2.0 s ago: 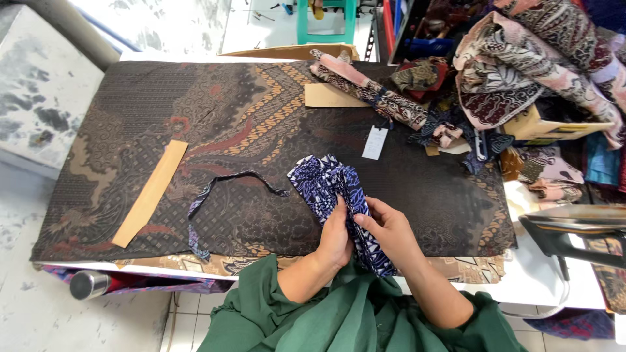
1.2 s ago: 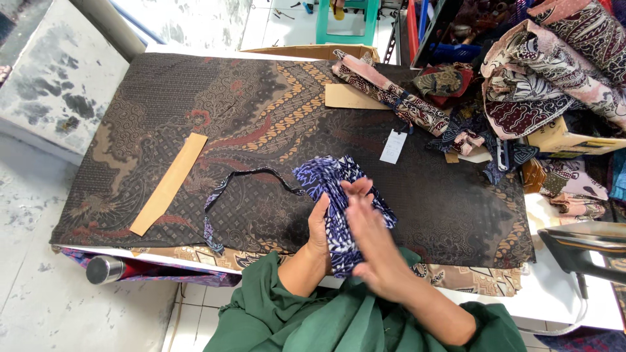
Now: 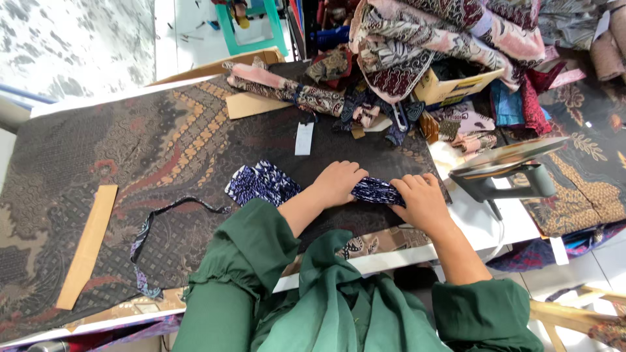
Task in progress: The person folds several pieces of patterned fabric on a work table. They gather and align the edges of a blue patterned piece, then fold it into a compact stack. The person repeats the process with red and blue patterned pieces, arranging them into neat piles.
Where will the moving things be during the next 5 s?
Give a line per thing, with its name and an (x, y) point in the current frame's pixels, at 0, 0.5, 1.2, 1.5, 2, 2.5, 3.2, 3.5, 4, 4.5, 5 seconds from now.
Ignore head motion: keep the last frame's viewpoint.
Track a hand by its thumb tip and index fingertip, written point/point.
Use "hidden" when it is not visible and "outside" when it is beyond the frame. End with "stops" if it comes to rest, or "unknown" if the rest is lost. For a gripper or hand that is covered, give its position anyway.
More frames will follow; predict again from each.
blue patterned fabric stack: (374, 191) (370, 192) (373, 188) (365, 187) (356, 184) (177, 206) (232, 235) (233, 233) (241, 229) (234, 234) (234, 233)
smaller blue patterned fabric stack: (264, 188) (264, 188) (264, 188) (264, 188) (264, 188) (264, 188) (251, 198) (254, 197) (257, 203) (259, 198) (258, 203)
left hand: (353, 202)/(367, 175) (356, 214)/(368, 166) (359, 201)/(358, 158) (325, 155)/(326, 144) (389, 204)/(402, 153) (167, 188)/(190, 179) (220, 225)/(244, 214) (223, 223)/(245, 213) (229, 221)/(251, 210) (221, 224)/(240, 213) (222, 225)/(238, 215)
right hand: (392, 210)/(392, 182) (379, 213)/(384, 171) (386, 207)/(390, 178) (384, 206)/(389, 172) (391, 204)/(393, 182) (288, 212)/(288, 195) (249, 224)/(245, 196) (260, 215)/(258, 191) (267, 201)/(272, 193) (268, 210)/(267, 184) (268, 218)/(262, 186)

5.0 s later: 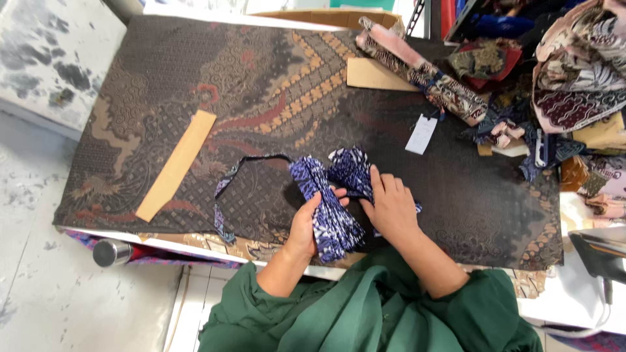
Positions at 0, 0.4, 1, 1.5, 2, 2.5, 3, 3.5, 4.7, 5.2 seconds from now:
blue patterned fabric stack: (326, 206) (334, 213) (350, 215) (352, 220) (361, 209) (351, 205) (346, 203) (389, 189) (410, 200) (414, 200)
smaller blue patterned fabric stack: (364, 186) (367, 181) (368, 188) (387, 194) hidden hidden hidden hidden hidden hidden
left hand: (317, 194)/(334, 188) (323, 199)/(344, 195) (342, 205)/(363, 199) (342, 202)/(363, 188) (344, 192)/(368, 190) (360, 205)/(361, 187) (358, 220)/(354, 176) (380, 238)/(408, 182) (389, 221)/(406, 169) (388, 222)/(405, 170)
right hand: (363, 202)/(372, 168) (369, 191)/(375, 171) (369, 204)/(373, 183) (390, 194)/(385, 180) (367, 220)/(364, 195) (359, 229)/(378, 182) (364, 241)/(377, 196) (406, 220)/(411, 174) (425, 219)/(447, 171) (493, 181)/(469, 156)

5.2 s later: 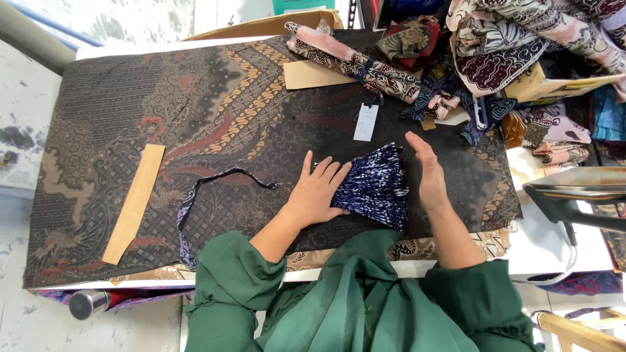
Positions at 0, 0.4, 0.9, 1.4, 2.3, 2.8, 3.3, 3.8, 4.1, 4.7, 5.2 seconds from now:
blue patterned fabric stack: (364, 188) (355, 186) (363, 185) (363, 185) (364, 185) (362, 186) (361, 189) (334, 187) (396, 173) (483, 164) (334, 171)
narrow blue fabric strip: (200, 181) (200, 181) (200, 181) (200, 181) (200, 181) (200, 181) (200, 181) (200, 181) (190, 180) (345, 163) (376, 155)
left hand: (346, 214)/(348, 162) (343, 209)/(345, 161) (346, 212)/(359, 166) (345, 213)/(356, 164) (344, 211)/(354, 163) (344, 209)/(345, 156) (338, 210)/(346, 166) (321, 201)/(315, 161) (256, 183)/(249, 175) (402, 174)/(400, 145) (319, 203)/(317, 199)
right hand: (425, 155)/(404, 135) (365, 212)/(358, 160) (400, 179)/(401, 176) (397, 175)/(401, 174) (396, 174)/(398, 170) (384, 164)/(392, 144) (386, 169)/(388, 142) (354, 206)/(352, 172) (402, 190)/(411, 165) (479, 179)/(480, 158) (341, 185)/(356, 157)

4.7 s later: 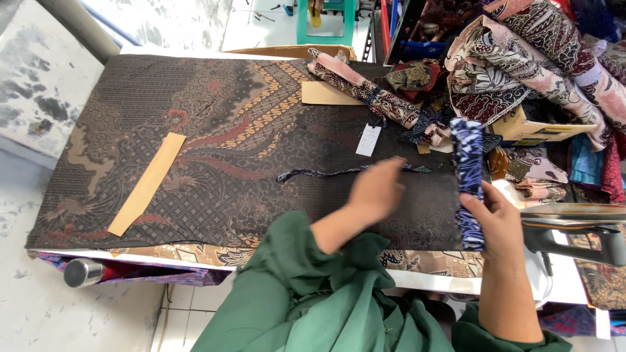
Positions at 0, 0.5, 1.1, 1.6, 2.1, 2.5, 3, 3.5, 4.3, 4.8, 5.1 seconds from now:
blue patterned fabric stack: (469, 184) (337, 179) (342, 190) (346, 193) (349, 198) stops
narrow blue fabric strip: (347, 171) (376, 169) (369, 186) (365, 192) (371, 189) (348, 187) (343, 182) (338, 184) (344, 197) stops
left hand: (398, 187)/(398, 161) (319, 206)/(318, 202) (337, 203)/(335, 200) (345, 204)/(355, 191) (357, 206)/(363, 196) (353, 195)/(354, 187) (337, 179)/(343, 172) (325, 164)/(330, 152) (337, 190)/(334, 192) (313, 196)/(310, 195) (310, 188)/(304, 194)
right hand: (465, 196)/(468, 180) (341, 193)/(358, 169) (337, 216)/(360, 186) (355, 215)/(362, 194) (383, 194)/(383, 186) (355, 195)/(351, 178) (354, 196)/(349, 184) (356, 201)/(348, 190) (352, 197)/(350, 196) (367, 199)/(369, 197) (369, 198)/(372, 200)

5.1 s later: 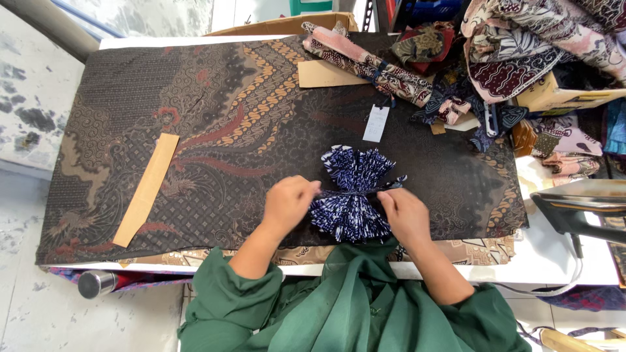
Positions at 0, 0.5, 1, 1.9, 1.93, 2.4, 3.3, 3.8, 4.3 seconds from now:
blue patterned fabric stack: (355, 194) (361, 190) (361, 190) (368, 205) (368, 205) (365, 202) (367, 197) (366, 197) (353, 196)
narrow blue fabric strip: (352, 193) (363, 184) (364, 187) (352, 198) (350, 198) (350, 193) (361, 191) (364, 192) (355, 198)
left hand: (317, 184)/(311, 190) (350, 190)/(346, 187) (345, 170)/(346, 174) (362, 201)/(364, 199) (361, 200)/(364, 198) (360, 206)/(359, 198) (354, 194)/(364, 181) (362, 192)/(361, 185) (344, 179)/(343, 176)
right hand: (381, 189)/(384, 192) (385, 182)/(378, 186) (382, 192)/(377, 193) (369, 205)/(366, 188) (370, 206)/(368, 192) (361, 230)/(365, 222) (367, 199)/(364, 191) (373, 207)/(363, 199) (378, 229)/(363, 217)

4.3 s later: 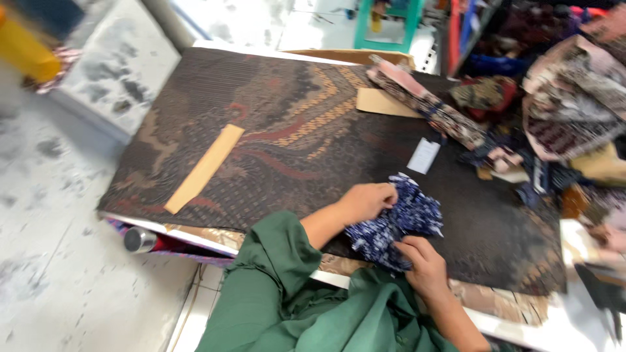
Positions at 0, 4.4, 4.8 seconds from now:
right hand: (411, 262)/(399, 245) outside outside

